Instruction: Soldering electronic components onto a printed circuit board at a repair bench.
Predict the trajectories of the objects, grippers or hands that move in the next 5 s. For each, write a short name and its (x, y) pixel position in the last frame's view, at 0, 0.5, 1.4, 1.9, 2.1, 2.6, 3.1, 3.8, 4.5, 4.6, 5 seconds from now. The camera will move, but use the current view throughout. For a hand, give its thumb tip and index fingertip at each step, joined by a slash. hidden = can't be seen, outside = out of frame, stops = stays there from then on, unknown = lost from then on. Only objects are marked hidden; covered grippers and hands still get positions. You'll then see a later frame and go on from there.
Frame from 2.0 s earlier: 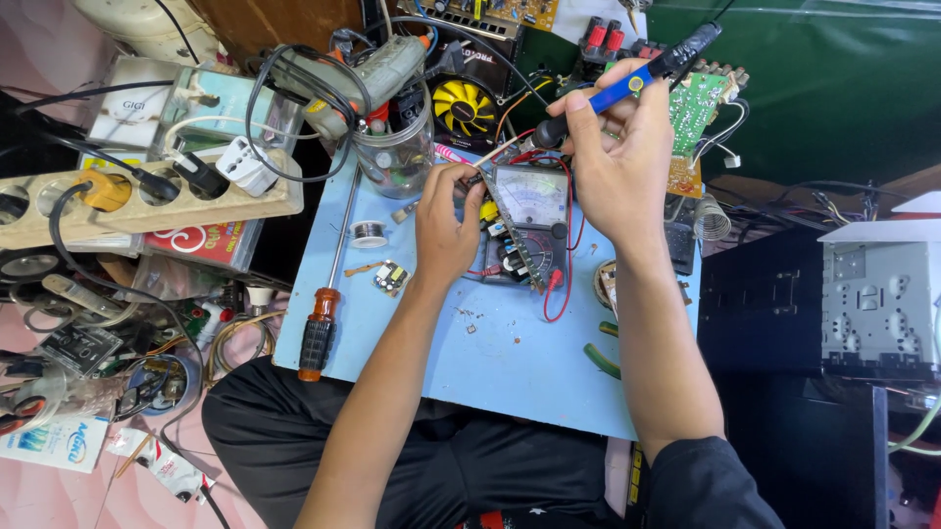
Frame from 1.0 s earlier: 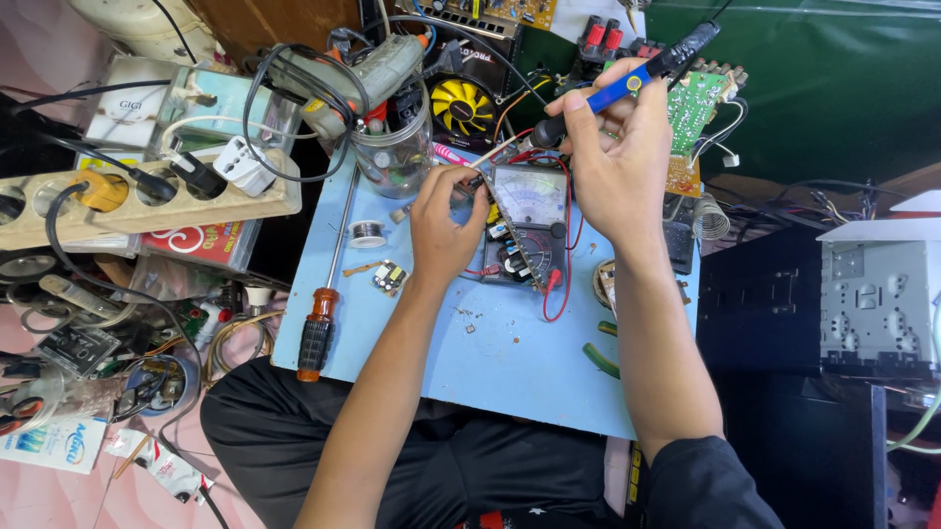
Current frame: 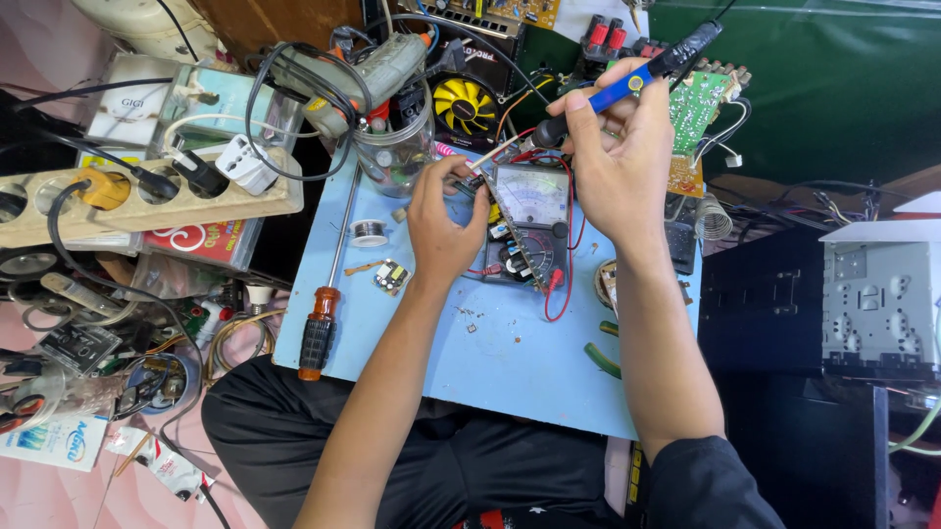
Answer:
right hand: (578, 94)/(603, 85) (581, 95)/(603, 85) (587, 92)/(608, 84) (594, 92)/(615, 84) (591, 91)/(615, 83) (580, 92)/(595, 87) (579, 85)/(595, 94) (580, 86)/(590, 93) (571, 89)/(593, 94) (567, 88)/(588, 93) (560, 93)/(583, 89)

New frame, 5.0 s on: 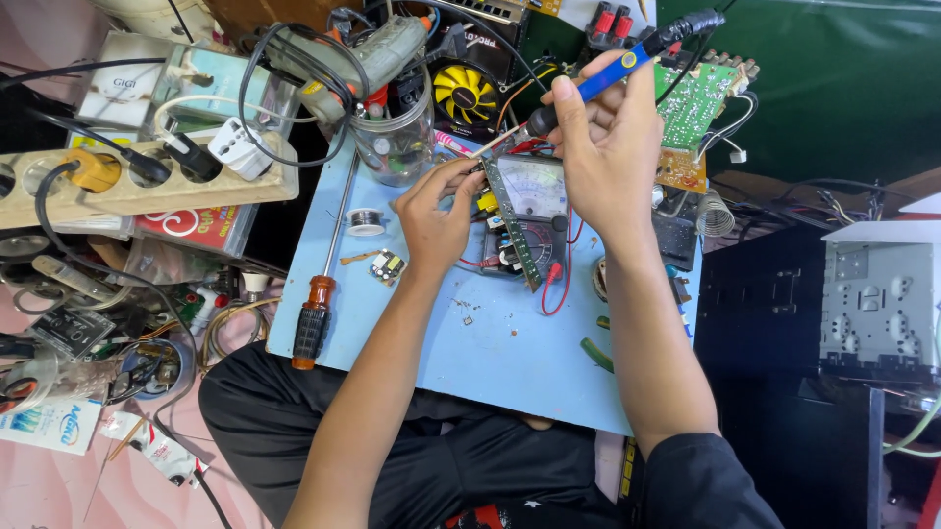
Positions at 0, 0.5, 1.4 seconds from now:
right hand: (562, 81)/(586, 78) (556, 83)/(578, 81) (590, 72)/(574, 89)

